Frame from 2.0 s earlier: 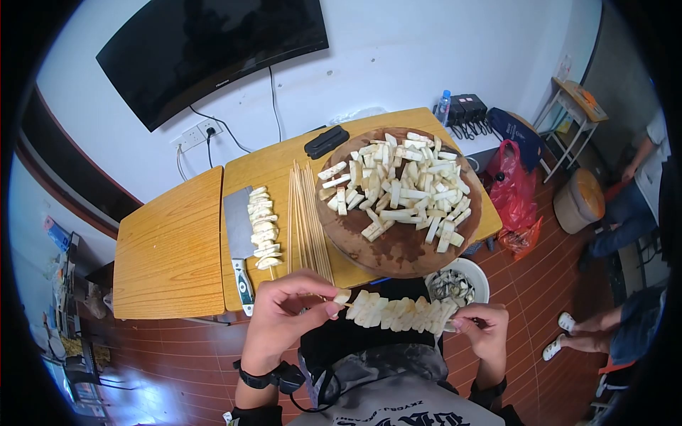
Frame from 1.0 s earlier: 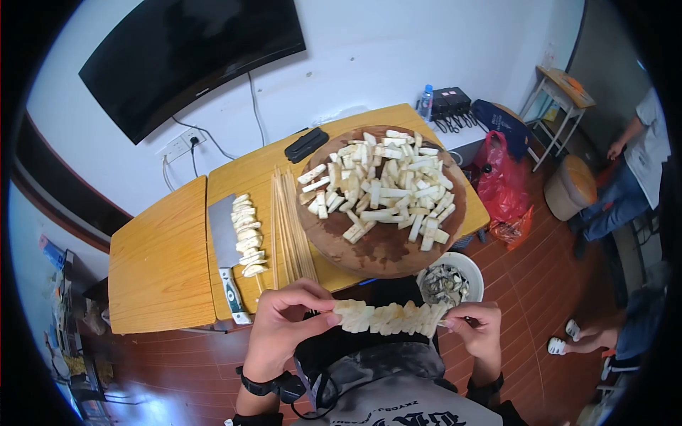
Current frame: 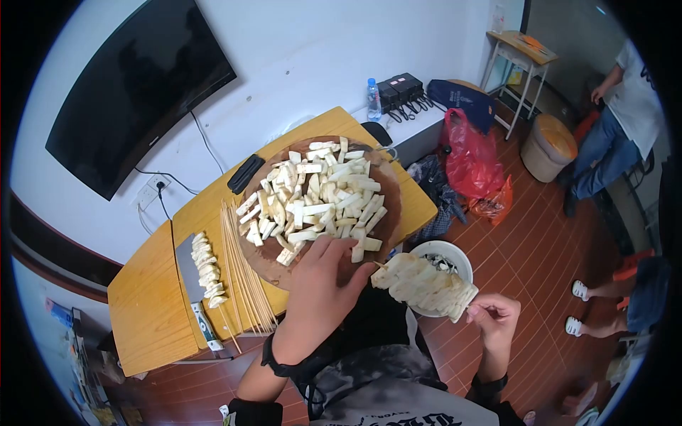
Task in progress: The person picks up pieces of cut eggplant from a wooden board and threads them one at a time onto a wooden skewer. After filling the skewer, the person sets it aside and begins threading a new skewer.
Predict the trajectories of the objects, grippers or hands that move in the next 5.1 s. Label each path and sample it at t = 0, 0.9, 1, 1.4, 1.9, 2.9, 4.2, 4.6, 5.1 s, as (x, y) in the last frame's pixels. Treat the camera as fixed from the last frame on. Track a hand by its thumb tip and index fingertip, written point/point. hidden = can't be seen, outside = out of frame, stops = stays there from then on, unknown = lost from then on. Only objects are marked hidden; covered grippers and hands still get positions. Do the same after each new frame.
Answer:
wooden skewer loaded with eggplant: (426, 285) (431, 282) (429, 282) (384, 310) (345, 324) (332, 338) (368, 310) (376, 301) (376, 291)
small pale eggplant piece: (380, 277) (386, 273) (385, 273) (333, 310) (299, 323) hidden hidden hidden hidden
short pale eggplant piece: (358, 250) (317, 282) (312, 286) (288, 303) (261, 318) (279, 336) (329, 302) (341, 291) (347, 276)
long pale eggplant strip: hidden hidden hidden (304, 235) (304, 235) (304, 235) (304, 235) (287, 236) (265, 238)
left hand: (362, 268)/(354, 249) (366, 250)/(365, 237) (358, 252)/(356, 233) (275, 307)/(286, 284) (248, 327)/(250, 307) (274, 352)/(266, 330) (293, 266)/(293, 256) (292, 245)/(290, 236) (260, 250)/(251, 243)
right hand: (470, 307)/(470, 306) (472, 306)/(472, 305) (471, 306)/(471, 305) (439, 316)/(440, 315) (405, 326)/(404, 326) (410, 327)/(411, 328) (424, 317)/(424, 317) (429, 313)/(428, 313) (429, 310)/(429, 311)

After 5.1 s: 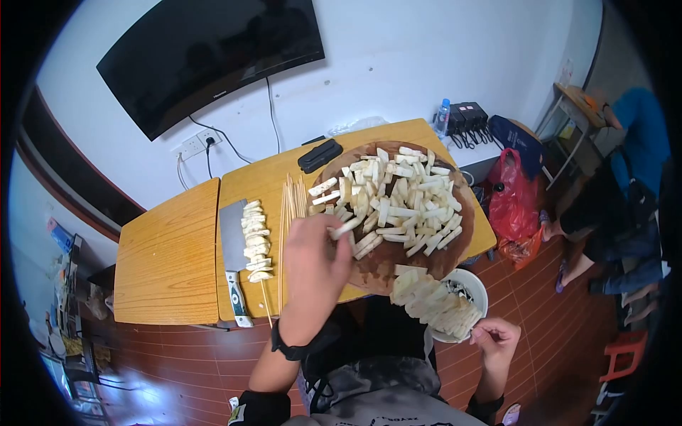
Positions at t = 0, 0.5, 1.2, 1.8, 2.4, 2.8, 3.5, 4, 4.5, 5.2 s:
wooden skewer loaded with eggplant: (435, 302) (420, 281) (252, 285) (249, 257) (247, 242) (251, 243) stops
short pale eggplant piece: (404, 282) (387, 247) (211, 246) (221, 210) (240, 207) hidden hidden hidden hidden hidden
long pale eggplant strip: (346, 227) (362, 243) (382, 264) stops
left hand: (347, 238)/(342, 228) (372, 285)/(370, 275) (301, 331)/(314, 326) (285, 329)/(301, 322) (247, 285)/(260, 298) (254, 293)/(261, 304) (256, 297)/(246, 296) (319, 292)/(308, 286) (302, 284)/(297, 288) (310, 314)/(309, 314)
right hand: (475, 329)/(474, 330) (459, 326)/(459, 322) (313, 350)/(321, 340) (288, 341)/(283, 342) (290, 347)/(287, 350) (304, 342)/(300, 346) (373, 320)/(369, 322) (409, 311)/(405, 310) (402, 309)/(397, 309) (373, 322)/(369, 320)

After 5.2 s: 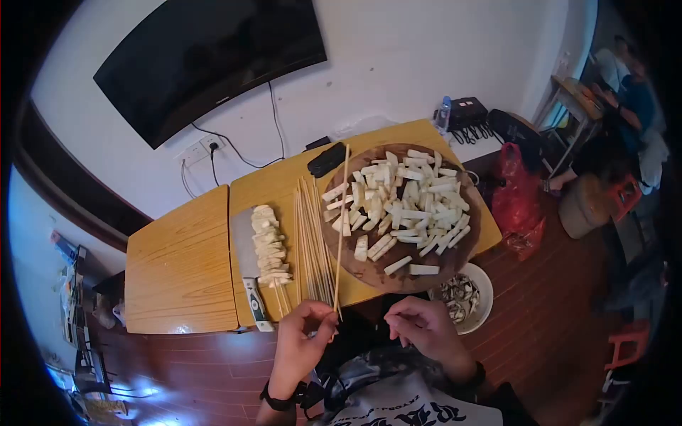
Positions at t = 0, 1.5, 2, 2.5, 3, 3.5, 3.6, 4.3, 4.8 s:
bare wooden skewer: (341, 229) (432, 288) (428, 298) (403, 308) (403, 310) (401, 313) (400, 313) (400, 316) (399, 319)
flat pale eggplant piece: (361, 248) (361, 248) (348, 251) (341, 280) (340, 288) (339, 294) (341, 295) (350, 302) (359, 308)
left hand: (333, 316)/(331, 316) (343, 267)/(339, 258) (342, 261)/(342, 254) (334, 295)/(331, 288) (336, 292)/(333, 283) (338, 300)/(337, 282) (339, 304)/(338, 284) (350, 315)/(346, 294) (355, 320)/(353, 300)
right hand: (393, 320)/(389, 318) (463, 315)/(456, 312) (460, 314)/(454, 312) (442, 319)/(438, 320) (442, 319)/(438, 321) (443, 319)/(438, 320) (444, 320)/(438, 319) (448, 319)/(442, 319) (443, 322)/(439, 320)

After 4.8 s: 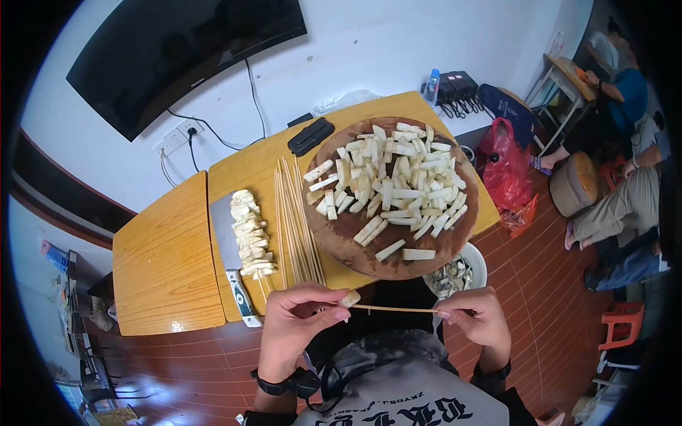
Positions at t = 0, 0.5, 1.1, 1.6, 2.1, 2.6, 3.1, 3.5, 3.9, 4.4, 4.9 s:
bare wooden skewer: (394, 309) (396, 311) (394, 317) (396, 321) (403, 311) (415, 295) (431, 284) (442, 277) (441, 274) (427, 273) (452, 267)
flat pale eggplant piece: (350, 300) (351, 307) (348, 315) (351, 325) (350, 312) (320, 231) hidden hidden hidden hidden hidden
pale eggplant strip: hidden hidden hidden hidden hidden hidden hidden hidden (367, 202) (349, 227) hidden
left hand: (346, 315)/(343, 293) (342, 316)/(348, 296) (340, 326)/(342, 306) (341, 336)/(347, 313) (338, 326)/(347, 303) (318, 248)/(317, 226) (341, 183)/(339, 171) (388, 199)/(380, 190) (360, 213)/(372, 187) (344, 240)/(349, 218) (406, 201)/(412, 189)
right hand: (442, 311)/(438, 309) (447, 313)/(439, 310) (449, 319)/(438, 314) (445, 317)/(439, 316) (441, 312)/(440, 311) (457, 303)/(455, 302) (469, 298)/(467, 297) (478, 294)/(476, 293) (478, 292)/(476, 292) (462, 294)/(459, 291) (484, 294)/(481, 293)

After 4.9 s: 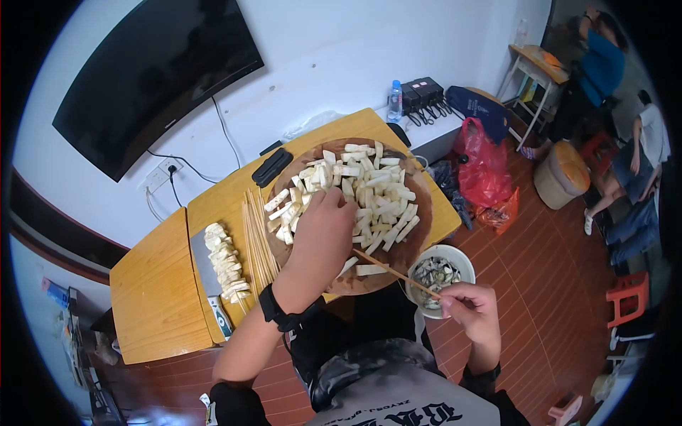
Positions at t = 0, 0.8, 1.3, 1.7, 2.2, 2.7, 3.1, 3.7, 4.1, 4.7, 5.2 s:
bare wooden skewer: (405, 278) (374, 309) (361, 311) (364, 311) (365, 310) (362, 314) (358, 315) (355, 317) (357, 319) (355, 321) (356, 326)
pale eggplant strip: hidden (274, 283) (271, 294) (270, 293) (275, 300) (279, 301) (281, 304) (285, 310) (293, 314) (301, 317) (317, 324)
left hand: (350, 220)/(354, 209) (279, 299)/(268, 275) (264, 307)/(262, 282) (264, 304)/(264, 275) (271, 307)/(271, 275) (277, 307)/(276, 283) (281, 315)/(279, 299) (288, 325)/(282, 308) (293, 328)/(287, 312) (301, 330)/(294, 315) (315, 335)/(311, 320)
right hand: (442, 301)/(438, 300) (411, 315)/(409, 315) (396, 317)/(394, 318) (398, 315)/(396, 317) (399, 316)/(398, 317) (401, 319)/(400, 320) (400, 319)/(399, 320) (401, 318)/(400, 318) (406, 316)/(403, 318) (407, 317)/(403, 319) (399, 322)/(396, 323)

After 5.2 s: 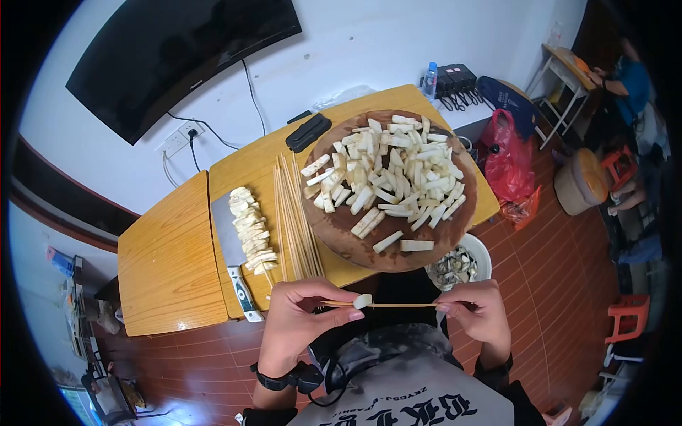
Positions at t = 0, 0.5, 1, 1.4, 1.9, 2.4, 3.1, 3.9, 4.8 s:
bare wooden skewer: (396, 306) (398, 303) (417, 312) (417, 312) (417, 314) (414, 311) (436, 291) (465, 259) (480, 258)
pale eggplant strip: (362, 301) (366, 298) (399, 314) (400, 314) (402, 315) (384, 309) (332, 181) hidden hidden
left hand: (358, 314)/(356, 296) (361, 312)/(362, 292) (387, 324)/(391, 308) (391, 323)/(382, 286) (392, 327)/(393, 294) (375, 321)/(374, 293) (333, 190)/(328, 174) (430, 213)/(429, 188) (444, 223)/(443, 210)
right hand: (442, 304)/(439, 305) (442, 303)/(441, 302) (435, 310)/(429, 307) (439, 309)/(432, 307) (437, 311)/(430, 309) (440, 307)/(434, 305) (466, 295)/(462, 293) (487, 277)/(485, 272) (501, 277)/(498, 273)

